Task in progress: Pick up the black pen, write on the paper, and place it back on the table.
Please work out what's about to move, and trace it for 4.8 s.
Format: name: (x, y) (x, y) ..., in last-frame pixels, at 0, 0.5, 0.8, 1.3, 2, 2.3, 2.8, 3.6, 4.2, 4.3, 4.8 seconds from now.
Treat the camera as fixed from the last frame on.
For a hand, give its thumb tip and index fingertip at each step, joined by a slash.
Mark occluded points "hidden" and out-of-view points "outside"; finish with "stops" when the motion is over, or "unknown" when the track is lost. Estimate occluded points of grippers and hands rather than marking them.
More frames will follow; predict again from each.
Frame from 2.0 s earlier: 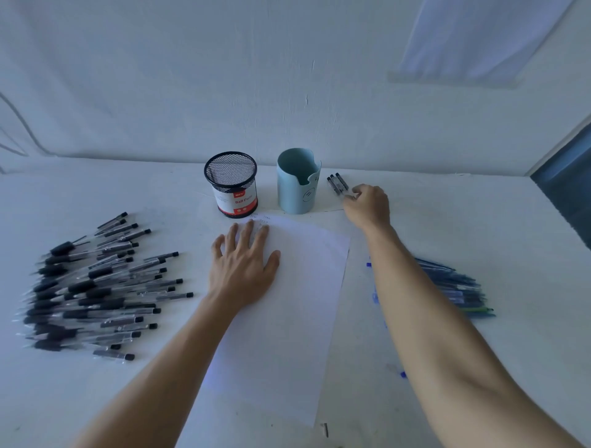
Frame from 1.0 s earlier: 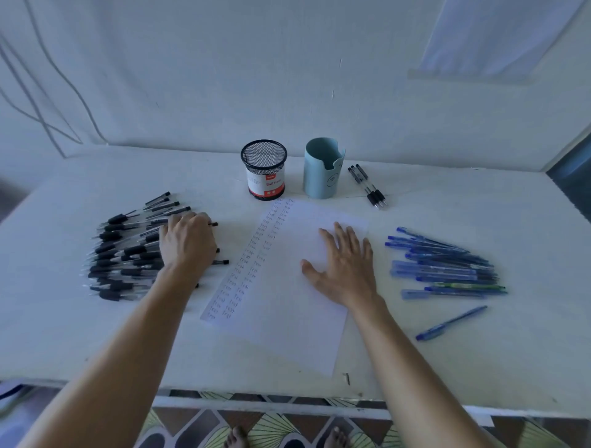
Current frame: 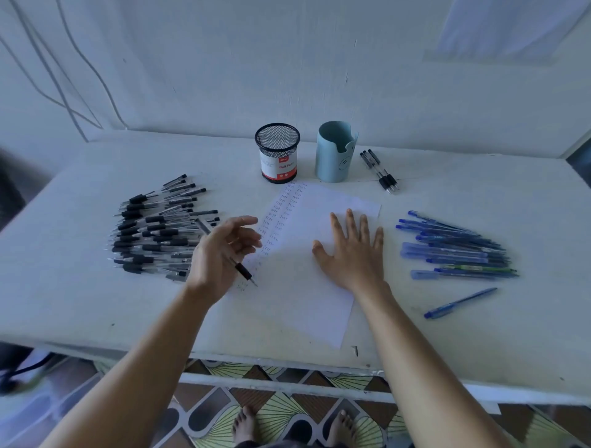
black pen with clear barrel: (227, 253) (215, 261) (209, 257) (209, 257) (215, 259) (215, 259) (240, 253) (326, 231) (329, 229) (327, 226) (400, 166)
left hand: (231, 223)/(254, 223) (247, 261)/(240, 263) (227, 273)/(215, 271) (225, 274)/(217, 270) (229, 274)/(220, 271) (231, 276)/(225, 274) (252, 230)/(256, 245) (314, 209)/(317, 204) (299, 207)/(296, 189) stops
right hand: (318, 240)/(336, 211) (318, 240)/(336, 210) (319, 240)/(336, 210) (317, 240)/(336, 210) (317, 240)/(336, 210) (317, 240)/(336, 210) (318, 240)/(336, 210) (340, 227)/(348, 215) (326, 225)/(337, 225) (325, 223)/(338, 223) (405, 175)/(397, 177)

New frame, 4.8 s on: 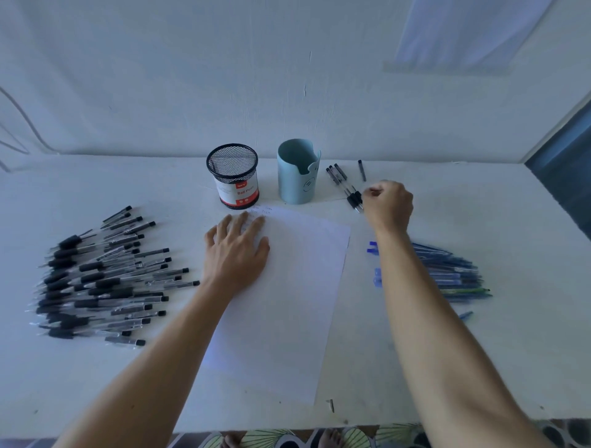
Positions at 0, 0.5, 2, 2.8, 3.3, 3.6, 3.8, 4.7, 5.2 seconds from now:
black pen with clear barrel: (367, 185) (351, 183) (355, 186) stops
black pen with clear barrel: (170, 286) (170, 286) (188, 203) (235, 209) (238, 204) (244, 206) (243, 205) (248, 207) (249, 209)
white sheet of paper: (275, 297) (275, 297) (262, 301) (251, 347) (264, 331) stops
left hand: (263, 238)/(259, 218) (263, 238)/(259, 218) (175, 201)/(199, 209) (227, 184)/(260, 205) (256, 220)/(244, 217) (255, 222)/(248, 219) (253, 222)/(246, 217) (257, 224)/(249, 220) (260, 223)/(252, 220)
right hand: (372, 194)/(365, 196) (355, 188)/(359, 184) (275, 276)/(291, 241) (281, 284)/(286, 245) (280, 282)/(285, 248) (280, 281)/(286, 247) (279, 281)/(286, 247) (279, 282)/(286, 248) (290, 283)/(292, 246)

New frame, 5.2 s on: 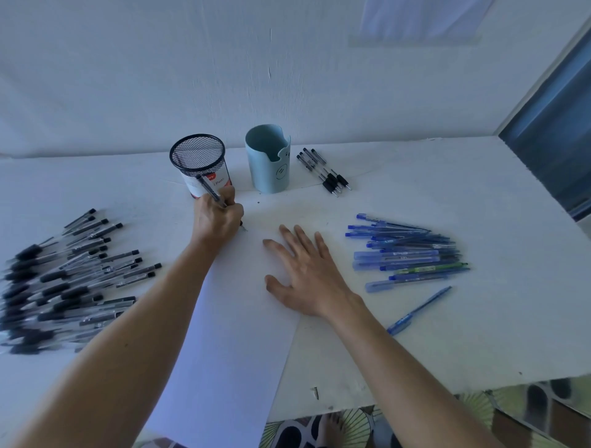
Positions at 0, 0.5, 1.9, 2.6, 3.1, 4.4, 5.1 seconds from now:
black pen with clear barrel: (220, 201) (219, 196) (295, 223) (335, 167) (326, 173) (330, 176) (330, 176)
black pen with clear barrel: (133, 273) (133, 273) (133, 273) (133, 273) (133, 273) (165, 201) (209, 219)
white sheet of paper: (231, 326) (231, 326) (231, 326) (231, 326) (231, 326) (224, 341) (241, 332)
left hand: (233, 216)/(224, 214) (222, 179)/(216, 181) (247, 231)/(233, 208) (249, 228)/(234, 213) (248, 226)/(232, 207) (161, 208)/(160, 201) (213, 187)/(212, 175)
right hand: (269, 275)/(268, 237) (277, 275)/(280, 241) (294, 220)/(295, 223) (346, 172)/(337, 174) (329, 176)/(339, 172) (265, 257)/(273, 224) (274, 259)/(279, 226)

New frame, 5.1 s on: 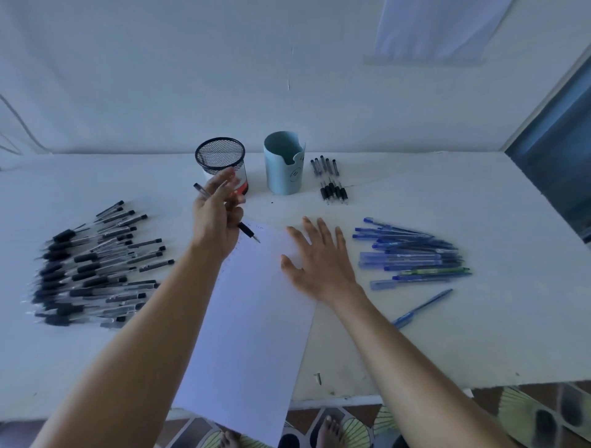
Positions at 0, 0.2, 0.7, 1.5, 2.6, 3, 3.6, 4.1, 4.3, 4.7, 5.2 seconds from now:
black pen with clear barrel: (227, 213) (230, 190) (235, 199) (234, 199) (239, 201) (224, 199) (252, 218) (291, 236) (291, 236) (293, 229) (354, 173)
left hand: (233, 184)/(234, 173) (218, 174)/(258, 182) (265, 201)/(258, 203) (244, 217)/(236, 215) (249, 218)/(241, 214) (236, 210)/(233, 210) (250, 199)/(262, 209) (279, 218)/(269, 221) (255, 216)/(252, 204) (262, 227)/(255, 204) (263, 228)/(255, 207)
right hand: (285, 254)/(291, 224) (283, 255)/(290, 224) (282, 257)/(291, 225) (282, 257)/(290, 226) (282, 257)/(291, 226) (281, 257)/(290, 227) (284, 253)/(300, 219) (304, 249)/(299, 224) (301, 244)/(297, 225) (294, 229)/(297, 229) (358, 187)/(355, 183)

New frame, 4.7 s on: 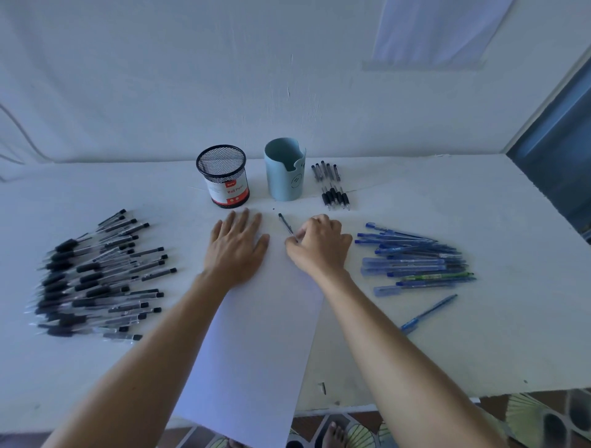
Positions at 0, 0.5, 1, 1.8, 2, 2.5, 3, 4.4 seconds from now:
black pen with clear barrel: (295, 236) (355, 179) (342, 178) (345, 184) stops
black pen with clear barrel: (149, 277) (149, 277) (149, 277) (149, 277) (149, 274) (150, 266) (190, 236) (227, 211)
left hand: (263, 234)/(256, 210) (265, 235)/(256, 213) (265, 235)/(257, 214) (229, 240)/(237, 234) (207, 256)/(209, 244) (173, 262)/(170, 256) (170, 191)/(199, 226) (245, 224)/(234, 223)
right hand: (296, 235)/(299, 235) (359, 192)/(356, 188) (346, 191)/(346, 192) (269, 269)/(273, 236) (269, 269)/(269, 237) (269, 269)/(279, 249) (271, 277)/(281, 243) (267, 270)/(278, 233)

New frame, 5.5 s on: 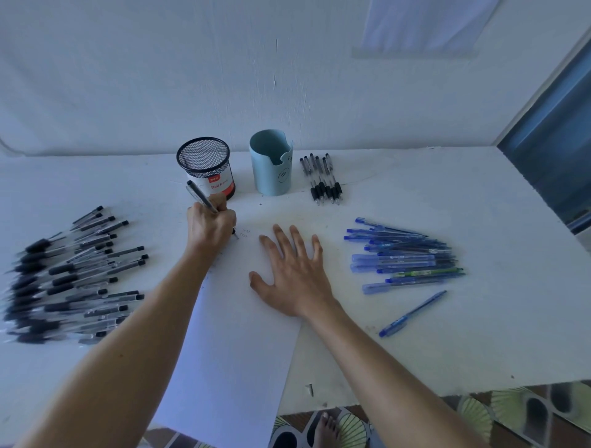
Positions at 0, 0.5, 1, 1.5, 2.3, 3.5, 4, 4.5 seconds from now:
black pen with clear barrel: (211, 208) (213, 209) (216, 210) (217, 210) (234, 217) (311, 210) (343, 172) (334, 170)
left hand: (227, 224)/(217, 222) (227, 224)/(217, 222) (229, 225)/(219, 223) (231, 226)/(223, 223) (234, 192)/(237, 207) (236, 233)/(228, 211) stops
right hand: (253, 270)/(265, 231) (253, 270)/(265, 231) (252, 270)/(265, 231) (254, 270)/(265, 231) (272, 266)/(281, 234) (313, 207)/(315, 210) (349, 180)/(350, 173) (330, 179)/(337, 171)

